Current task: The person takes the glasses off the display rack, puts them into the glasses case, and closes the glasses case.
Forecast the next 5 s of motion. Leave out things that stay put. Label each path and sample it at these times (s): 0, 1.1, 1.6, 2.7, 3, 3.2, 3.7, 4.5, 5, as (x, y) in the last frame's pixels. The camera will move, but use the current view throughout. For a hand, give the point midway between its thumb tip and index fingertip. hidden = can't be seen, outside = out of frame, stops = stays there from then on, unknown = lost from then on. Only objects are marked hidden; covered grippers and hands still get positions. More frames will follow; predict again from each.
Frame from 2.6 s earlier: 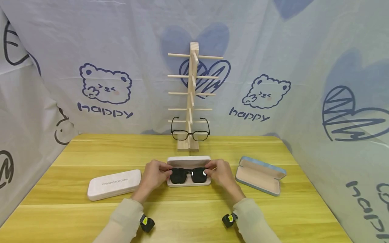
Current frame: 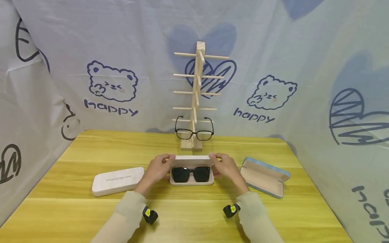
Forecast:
left hand: (175, 154) (175, 158) (174, 159) (174, 164) (173, 171) (173, 172) (173, 171) (171, 133) (177, 126)
right hand: (208, 154) (207, 160) (207, 161) (206, 165) (206, 170) (205, 170) (205, 169) (216, 137) (211, 128)

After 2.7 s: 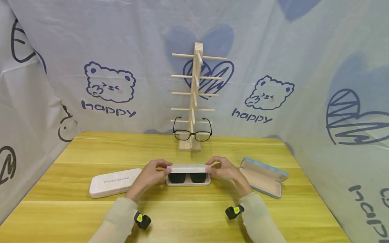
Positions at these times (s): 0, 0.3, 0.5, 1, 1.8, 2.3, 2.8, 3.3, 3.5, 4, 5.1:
black-framed clear glasses: (193, 135) (193, 135) (193, 135) (193, 135) (193, 135) (193, 135) (193, 135) (192, 136) (193, 135) (191, 136) (190, 151)
left hand: (172, 165) (172, 172) (172, 173) (171, 172) (170, 134) (175, 127) (177, 127) (177, 128) (177, 129) (174, 130) (170, 140)
right hand: (204, 165) (204, 170) (204, 171) (204, 170) (214, 137) (209, 128) (206, 130) (206, 130) (206, 130) (207, 129) (208, 140)

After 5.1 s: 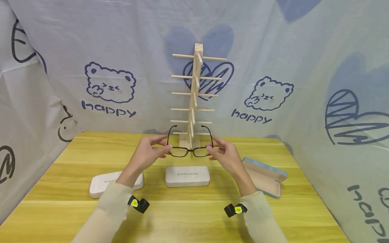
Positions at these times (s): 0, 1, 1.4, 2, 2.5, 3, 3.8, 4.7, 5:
black-framed clear glasses: (190, 151) (189, 155) (188, 155) (187, 155) (188, 156) (188, 155) (189, 153) (202, 158) (217, 162)
left hand: (170, 140) (169, 143) (168, 143) (168, 143) (169, 144) (171, 145) (174, 146) (186, 150) (197, 153)
right hand: (208, 140) (204, 147) (202, 149) (201, 151) (201, 151) (201, 150) (205, 147) (218, 153) (231, 158)

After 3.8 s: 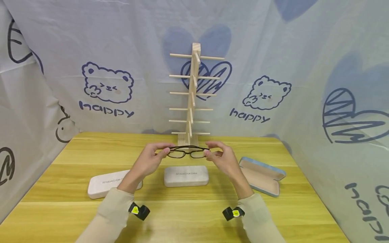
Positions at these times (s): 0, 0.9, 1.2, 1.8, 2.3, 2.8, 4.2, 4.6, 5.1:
black-framed clear glasses: (187, 153) (201, 158) (215, 161) (233, 170) (246, 175) (255, 178) stops
left hand: (172, 146) (184, 150) (196, 153) (213, 161) (224, 164) (233, 166) (238, 168) (235, 162) (242, 154)
right hand: (203, 146) (217, 152) (230, 157) (247, 166) (258, 173) (267, 177) (270, 180) (275, 176) (275, 166)

